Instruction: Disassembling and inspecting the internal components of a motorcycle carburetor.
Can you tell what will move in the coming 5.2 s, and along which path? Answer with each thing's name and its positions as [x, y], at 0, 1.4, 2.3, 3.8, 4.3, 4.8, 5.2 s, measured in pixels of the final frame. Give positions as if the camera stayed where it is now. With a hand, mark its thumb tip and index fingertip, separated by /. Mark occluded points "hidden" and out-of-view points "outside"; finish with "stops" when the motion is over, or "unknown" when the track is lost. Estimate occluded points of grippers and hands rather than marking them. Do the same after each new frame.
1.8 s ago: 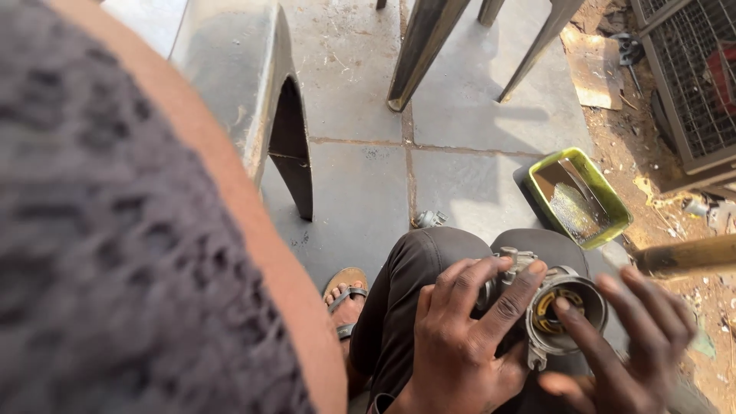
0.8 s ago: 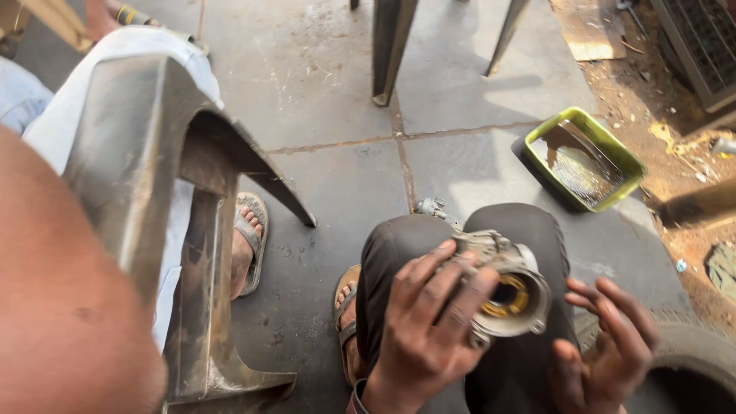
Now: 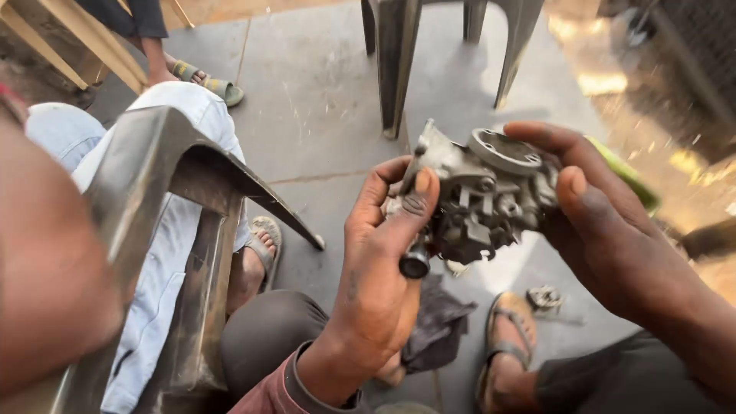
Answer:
metal motorcycle carburetor: [481, 198] [447, 243] [425, 214] [469, 220] [452, 262] [416, 226] [398, 214]
left hand: [424, 181]/[432, 166] [391, 224]/[425, 246] [461, 278]/[421, 216] [448, 253]/[408, 206] [455, 291]/[398, 195] [454, 266]/[360, 195] [441, 253]/[335, 191]
right hand: [564, 207]/[532, 151] [481, 217]/[475, 226] [448, 253]/[445, 186] unknown

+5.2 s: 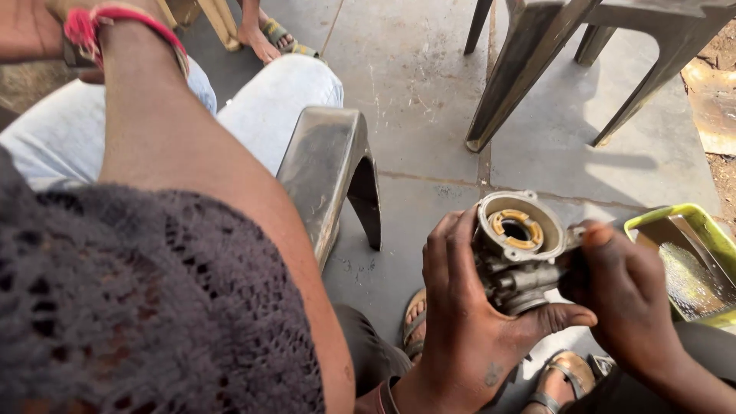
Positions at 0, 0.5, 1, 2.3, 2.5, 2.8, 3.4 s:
metal motorcycle carburetor: [520, 255] [535, 266] [518, 264] [532, 305] [542, 323] [555, 341] [567, 343]
left hand: [582, 322]/[467, 219] [590, 331]/[510, 218] [510, 262]/[488, 228] [552, 335]/[522, 269] [551, 351]/[525, 283] [553, 357]/[544, 300] [580, 351]/[566, 302]
right hand: [603, 234]/[582, 270] [621, 226]/[592, 253] [603, 235]/[569, 241] [623, 282]/[623, 264] [626, 313]/[634, 299] [638, 351]/[651, 345] [689, 383]/[678, 382]

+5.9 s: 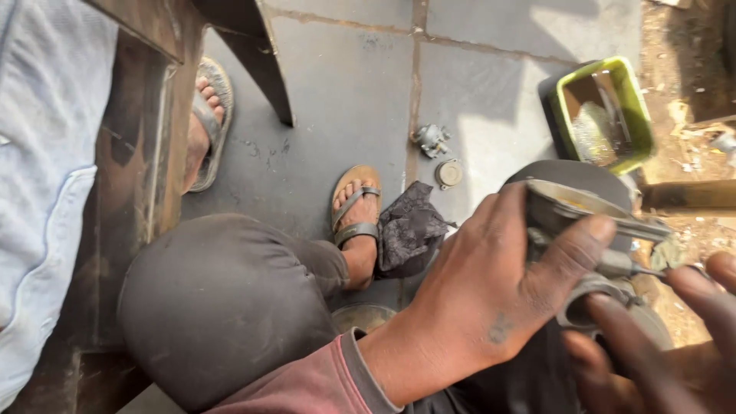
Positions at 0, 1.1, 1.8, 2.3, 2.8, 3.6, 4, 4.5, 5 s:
metal motorcycle carburetor: [581, 251] [586, 263] [594, 290] [589, 290] [590, 290] [544, 270] [537, 270] [538, 266] [551, 280]
left hand: [620, 234]/[577, 205] [569, 254]/[532, 236] [631, 282]/[567, 243] [625, 279]/[572, 248] [625, 269]/[575, 248] [529, 219]/[534, 227] [511, 209]/[526, 227] [504, 210]/[498, 218] [531, 217]/[543, 237]
right hand: [583, 333]/[608, 314] [583, 344]/[655, 339] [657, 334]/[653, 309] [630, 333]/[620, 285] [632, 339]/[638, 286] [612, 309]/[622, 278] [569, 338]/[606, 272] [581, 329]/[607, 272] [597, 318]/[595, 263]

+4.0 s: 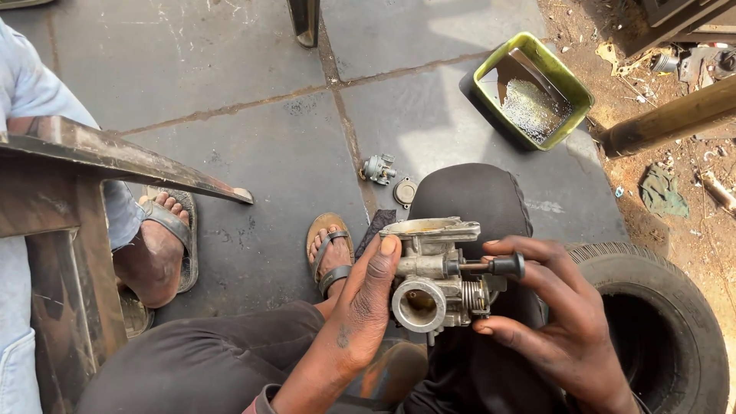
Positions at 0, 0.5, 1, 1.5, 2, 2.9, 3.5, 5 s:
metal motorcycle carburetor: [435, 278] [441, 273] [445, 285] [475, 299] [488, 293] [476, 304] [468, 324] [544, 301]
left hand: [387, 237]/[428, 238] [388, 237]/[413, 234] [394, 242]/[437, 245] [419, 273]/[444, 285] [436, 290]/[422, 271] [399, 249]/[428, 235] [401, 259]/[445, 268] [405, 285]/[435, 319]
right hand: [475, 331]/[489, 262] [482, 320]/[493, 261] [494, 305]/[482, 256] [521, 288]/[513, 277] [543, 288]/[524, 276] [626, 266]/[603, 279] [544, 368]/[592, 237] [666, 207]/[623, 219]

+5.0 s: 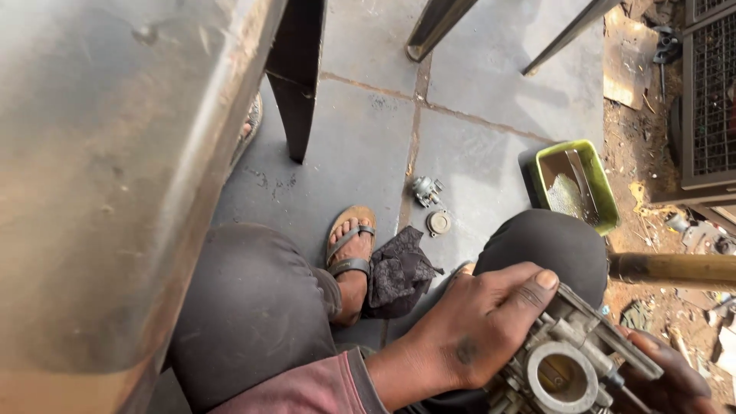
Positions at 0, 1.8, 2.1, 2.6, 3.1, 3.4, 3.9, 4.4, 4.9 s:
metal motorcycle carburetor: [569, 360] [495, 272] [495, 254] [524, 270] [517, 277] [513, 266] [504, 267] [530, 277] [526, 286]
left hand: [548, 277]/[535, 322] [503, 276]/[500, 218] [418, 179]/[470, 170] [494, 175]/[501, 193] [475, 195]/[494, 193] [475, 198]/[472, 181] [461, 224]/[462, 206] [499, 209]/[486, 193] [500, 210]/[491, 200]
right hand: [683, 329]/[635, 325] [611, 314]/[624, 269] [599, 273]/[618, 213] [574, 297]/[581, 278] [575, 320]/[587, 300] [569, 311]/[558, 274] [559, 311]/[517, 261] [584, 313]/[535, 271] [594, 336]/[544, 272]

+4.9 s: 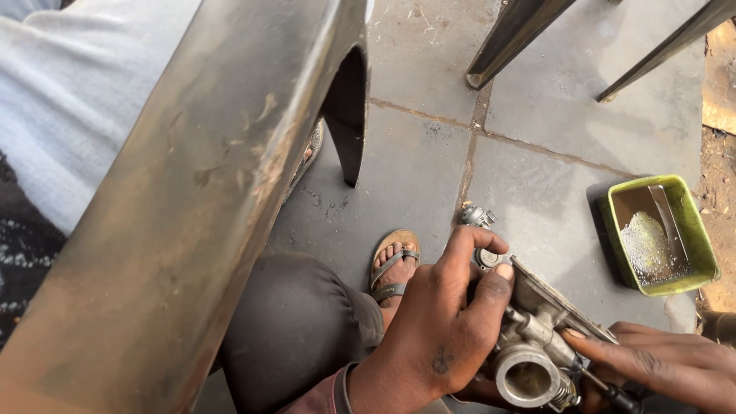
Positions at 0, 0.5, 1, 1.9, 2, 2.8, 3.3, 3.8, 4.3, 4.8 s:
metal motorcycle carburetor: [538, 343] [552, 302] [549, 276] [540, 274] [541, 273] [544, 272] [546, 268] stops
left hand: [502, 271]/[501, 255] [489, 252]/[492, 244] [514, 285]/[484, 246] [510, 256]/[507, 259] [507, 255]/[503, 258] [514, 259]/[501, 258] [519, 273]/[510, 256] [521, 272]/[510, 254] [515, 276]/[512, 252] [511, 280]/[513, 252]
right hand: [621, 403]/[569, 326] [643, 270]/[612, 264] [602, 239]/[572, 238] [602, 234]/[569, 247] [606, 233]/[571, 245] [610, 231]/[574, 245] [615, 229]/[578, 244] [621, 229]/[582, 242] stops

